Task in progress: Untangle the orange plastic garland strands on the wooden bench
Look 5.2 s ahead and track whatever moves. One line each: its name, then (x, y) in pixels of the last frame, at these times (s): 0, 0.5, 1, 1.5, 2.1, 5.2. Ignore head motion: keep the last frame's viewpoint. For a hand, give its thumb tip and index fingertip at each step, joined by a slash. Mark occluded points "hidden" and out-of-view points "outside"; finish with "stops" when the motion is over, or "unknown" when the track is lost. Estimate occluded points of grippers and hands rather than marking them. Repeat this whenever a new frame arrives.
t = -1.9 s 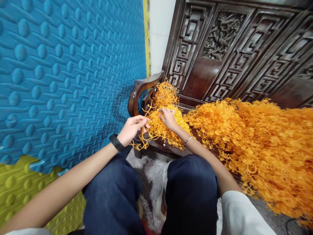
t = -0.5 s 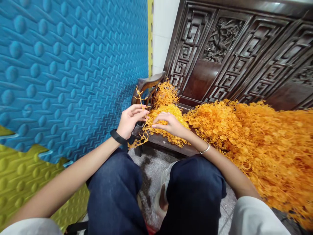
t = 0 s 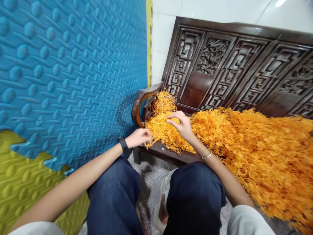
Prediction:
bare orange plastic stem: (157, 123) (174, 103) (166, 92) (166, 98) hidden hidden
left hand: (154, 139)/(150, 138) (164, 140)/(157, 146) (156, 168)/(154, 165) (153, 168)/(151, 166) (180, 202)/(175, 190) unknown
right hand: (167, 121)/(167, 121) (180, 102)/(179, 102) (170, 85)/(172, 85) (172, 92)/(172, 93) (184, 89)/(181, 85) (167, 132)/(166, 133)

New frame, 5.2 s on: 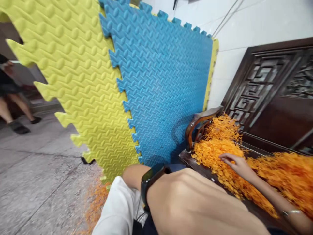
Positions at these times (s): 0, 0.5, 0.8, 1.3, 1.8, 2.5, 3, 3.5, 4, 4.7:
right hand: (222, 159)/(220, 159) (223, 158)/(220, 159) (231, 158)/(227, 159) outside outside unknown

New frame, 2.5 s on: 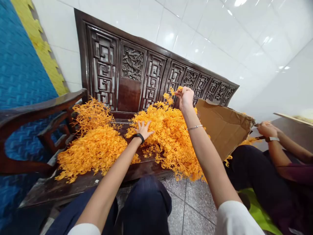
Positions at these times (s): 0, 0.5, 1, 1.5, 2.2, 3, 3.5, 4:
leafy orange plastic garland strand: hidden hidden hidden (193, 132) (191, 88) (202, 85) (210, 83) (171, 85)
small orange plastic sprig: (175, 93) (178, 99) hidden hidden hidden hidden hidden hidden
left hand: (156, 131)/(150, 122) (154, 137)/(147, 123) (151, 140)/(149, 124) (148, 138)/(148, 123) (151, 144)/(146, 126) (152, 143)/(146, 126) (145, 138)/(148, 129) unknown
right hand: (183, 87)/(181, 89) (178, 96)/(180, 98) (168, 135)/(175, 138) (196, 124)/(198, 130) (208, 71)/(202, 81) unknown

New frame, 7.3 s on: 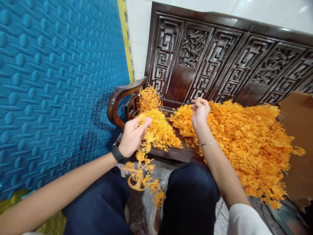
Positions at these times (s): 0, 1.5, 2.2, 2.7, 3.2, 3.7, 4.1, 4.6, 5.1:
leafy orange plastic garland strand: (143, 160) (142, 137) (139, 144) (145, 148) (147, 145) (142, 137) (145, 145) (135, 150) (133, 143)
left hand: (153, 117)/(150, 125) (153, 124)/(148, 123) (153, 122)/(147, 128) (157, 115)/(155, 120) (159, 115)/(155, 118) (153, 117)/(148, 123) (155, 115)/(152, 120) (151, 125)/(145, 134) (153, 128)/(149, 124)
right hand: (192, 99)/(193, 103) (156, 121)/(154, 119) (153, 120)/(159, 117) (160, 109)/(166, 108) (161, 109)/(167, 108) (151, 117)/(151, 117) (153, 111)/(153, 112) (172, 110)/(171, 110) (153, 120)/(155, 120)

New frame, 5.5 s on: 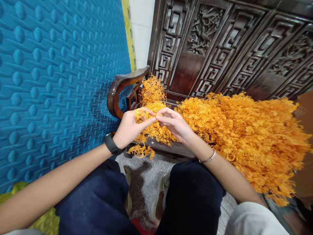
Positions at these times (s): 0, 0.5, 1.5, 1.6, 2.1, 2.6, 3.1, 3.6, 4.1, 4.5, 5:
leafy orange plastic garland strand: (141, 137) (141, 141) (145, 144) (145, 145) (143, 144) (134, 137) (135, 135) (134, 134) (136, 134) (135, 134) (133, 135)
left hand: (157, 119)/(154, 117) (160, 127)/(158, 126) (159, 117)/(150, 129) (159, 119)/(150, 129) (157, 119)/(149, 126) (149, 119)/(146, 122) (151, 118)/(147, 121) (148, 118)/(146, 117) (148, 117)/(145, 113) (144, 116)/(142, 111) (143, 116)/(142, 111)
right hand: (156, 118)/(158, 116) (156, 118)/(158, 119) (161, 123)/(159, 127) (161, 122)/(162, 128) (158, 118)/(162, 124) (162, 130)/(162, 132) (164, 95)/(162, 92) (152, 116)/(150, 116) (148, 117)/(147, 119) (147, 115)/(149, 122) (136, 141)/(135, 141)

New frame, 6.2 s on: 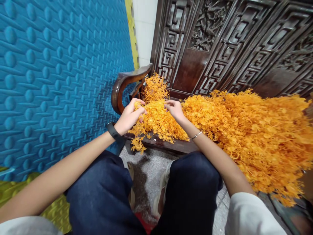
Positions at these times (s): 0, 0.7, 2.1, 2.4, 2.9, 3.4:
leafy orange plastic garland strand: (138, 131) (139, 132) (144, 140) (132, 144) (131, 140) (132, 135)
left hand: (146, 111)/(145, 105) (149, 112)/(144, 111) (157, 116)/(149, 122) (147, 116)/(143, 121) (146, 120)/(142, 121) (144, 123)/(140, 120)
right hand: (164, 105)/(163, 105) (167, 104)/(167, 102) (184, 86)/(181, 90) (173, 108)/(174, 108) (159, 123)/(158, 123) (152, 120)/(149, 121)

